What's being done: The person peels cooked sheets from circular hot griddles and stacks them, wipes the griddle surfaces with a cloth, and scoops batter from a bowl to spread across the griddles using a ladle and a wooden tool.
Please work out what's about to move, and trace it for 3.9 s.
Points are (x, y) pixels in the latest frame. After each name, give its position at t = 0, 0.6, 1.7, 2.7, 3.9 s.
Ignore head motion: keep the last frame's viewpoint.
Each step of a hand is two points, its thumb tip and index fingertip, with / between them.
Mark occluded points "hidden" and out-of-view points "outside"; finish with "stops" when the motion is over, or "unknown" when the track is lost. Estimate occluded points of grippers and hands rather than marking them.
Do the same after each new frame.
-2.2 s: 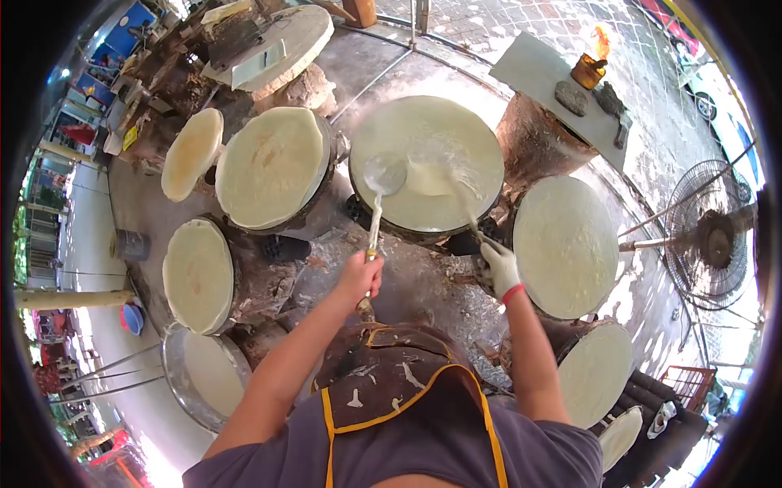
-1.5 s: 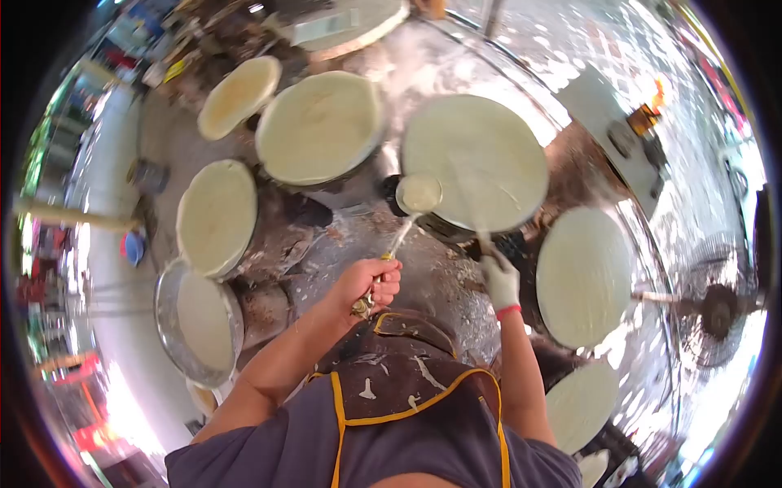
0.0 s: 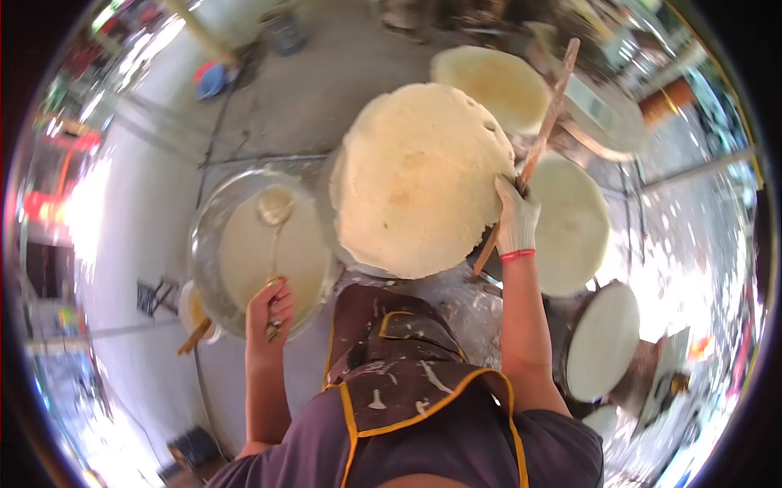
long-handled metal ladle: (275, 248) (425, 245) (321, 247) (337, 238) (299, 339)
flat wooden spreader: (534, 152) (616, 250) (630, 79) (431, 107) (325, 376)
round thin cooked sheet: (419, 181) (563, 226) (563, 149) (493, 88) (493, 88)
left hand: (276, 283)/(281, 281) (410, 285)/(421, 282) (323, 279)/(328, 280) (338, 279)/(346, 276) (299, 367)/(306, 368)
right hand: (503, 183)/(503, 182) (601, 268)/(598, 270) (628, 114)/(629, 110) (456, 141)/(460, 124) (568, 279)/(560, 278)

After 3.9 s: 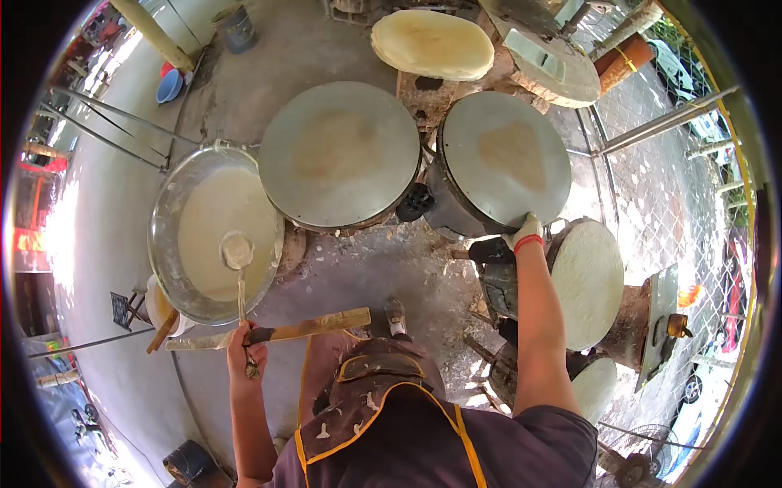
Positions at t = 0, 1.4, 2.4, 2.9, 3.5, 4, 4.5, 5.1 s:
long-handled metal ladle: (241, 290) (255, 304) (242, 305) (198, 295) (181, 244) (85, 231) (143, 309) (478, 187)
flat wooden spreader: (271, 332) (311, 324) (241, 340) (244, 244) (218, 245) (145, 196) (273, 238) (509, 243)
left hand: (243, 324)/(250, 324) (253, 316)/(263, 310) (260, 325)/(265, 327) (211, 308)/(214, 310) (189, 255)/(187, 264) (98, 250)/(98, 262) (171, 338)/(171, 356) (470, 214)/(448, 228)
right hand: (532, 210)/(523, 213) (452, 230)/(455, 235) (276, 324)/(265, 305) (255, 244)/(260, 236) (215, 239)/(218, 245) (146, 197)/(150, 198) (290, 247)/(285, 249) (513, 282)/(516, 256)

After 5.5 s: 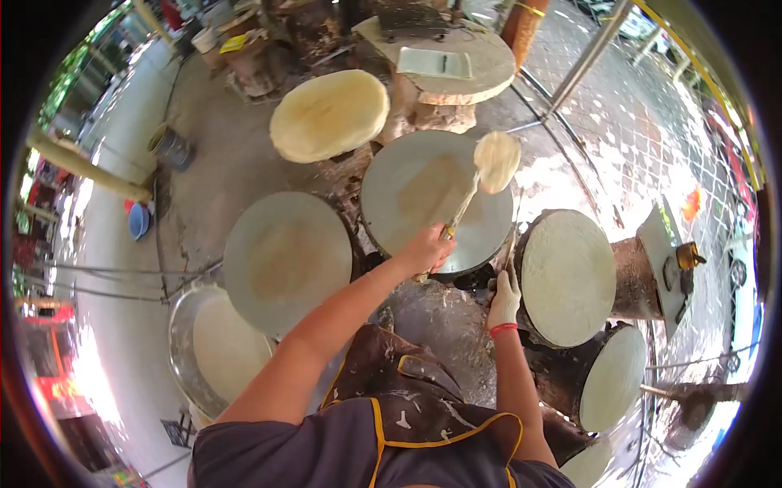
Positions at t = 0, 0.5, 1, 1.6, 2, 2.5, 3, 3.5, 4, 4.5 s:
long-handled metal ladle: (468, 199) (441, 163) (402, 151) (370, 165) (353, 181) (322, 182) (326, 221) (374, 273) (384, 287) (336, 277)
flat wooden spreader: (510, 250) (490, 225) (462, 208) (456, 196) (439, 189) (468, 194) (442, 182) (441, 205) (485, 228) (422, 297)
left hand: (453, 245)/(450, 241) (415, 193)/(415, 185) (376, 183)/(373, 172) (320, 203)/(338, 183) (322, 228)/(324, 208) (330, 233)/(331, 228) (344, 269)/(341, 265) (371, 338)/(361, 323) (378, 349)/(369, 334) (321, 338)/(315, 321)
right hand: (502, 274)/(506, 263) (485, 246)/(487, 240) (461, 229)/(465, 224) (459, 217)/(461, 213) (451, 206)/(451, 205) (472, 206)/(468, 203) (459, 189)/(455, 193) (467, 204)/(458, 205) (496, 232)/(490, 235) (427, 310)/(422, 303)

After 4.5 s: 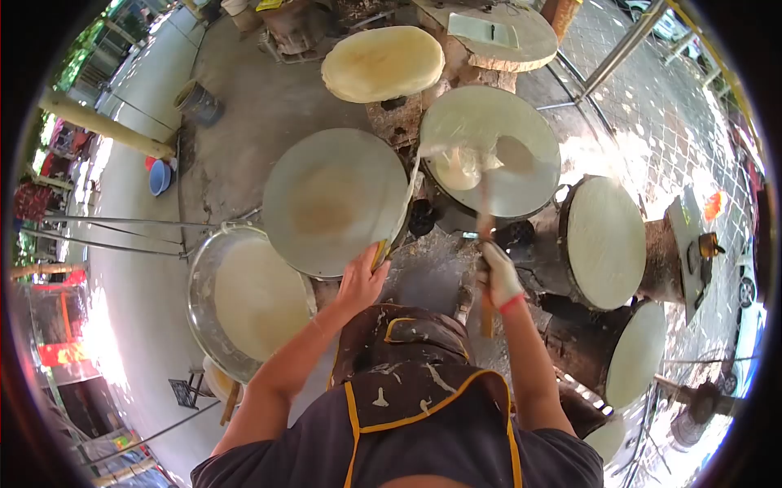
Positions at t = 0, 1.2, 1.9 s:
long-handled metal ladle: (408, 198) (300, 246) (476, 237)
flat wooden spreader: (485, 232) (460, 245) (506, 245)
left hand: (385, 263)/(380, 245) (310, 312)/(313, 298) (476, 309)/(476, 293)
right hand: (490, 244)/(483, 239) (457, 256)/(455, 254) (524, 264)/(523, 259)

